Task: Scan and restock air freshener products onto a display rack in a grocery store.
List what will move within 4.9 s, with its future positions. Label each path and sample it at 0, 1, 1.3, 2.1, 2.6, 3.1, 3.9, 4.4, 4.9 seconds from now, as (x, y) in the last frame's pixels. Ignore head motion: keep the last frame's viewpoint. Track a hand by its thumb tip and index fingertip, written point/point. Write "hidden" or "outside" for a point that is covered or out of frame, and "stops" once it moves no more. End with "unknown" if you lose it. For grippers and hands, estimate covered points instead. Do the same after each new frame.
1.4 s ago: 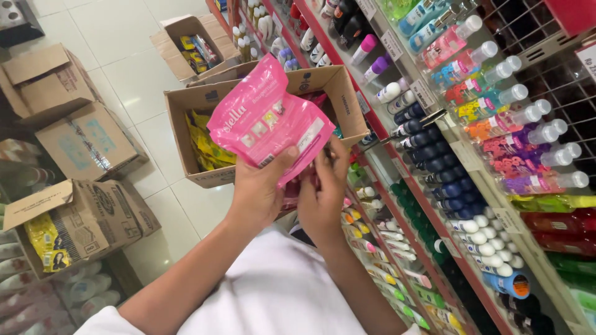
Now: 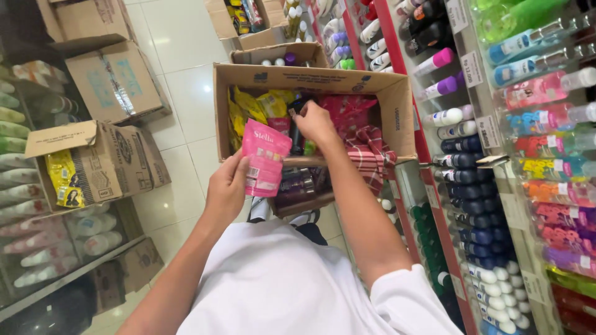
pink Stella air freshener pouch: (264, 158) (244, 126) (241, 126) (250, 120) (241, 140) (283, 134) (409, 201) (420, 225) (427, 294)
black handheld barcode scanner: (298, 121) (302, 98) (301, 100) (333, 203) (305, 111) (304, 128) (302, 207) stops
left hand: (246, 159)/(246, 141) (263, 156)/(251, 112) (264, 154)/(249, 109) (277, 156)/(264, 113) (265, 165)/(245, 122) (290, 183)/(308, 170) (374, 206)/(384, 198) (399, 222)/(401, 213) (459, 272)/(467, 255)
right hand: (296, 113)/(308, 107) (291, 129)/(319, 104) (295, 123)/(311, 111) (349, 247)/(324, 208) (302, 128)/(315, 117) (308, 135)/(298, 117) (418, 241)/(415, 222) (405, 254)/(438, 222) (482, 286)/(487, 261)

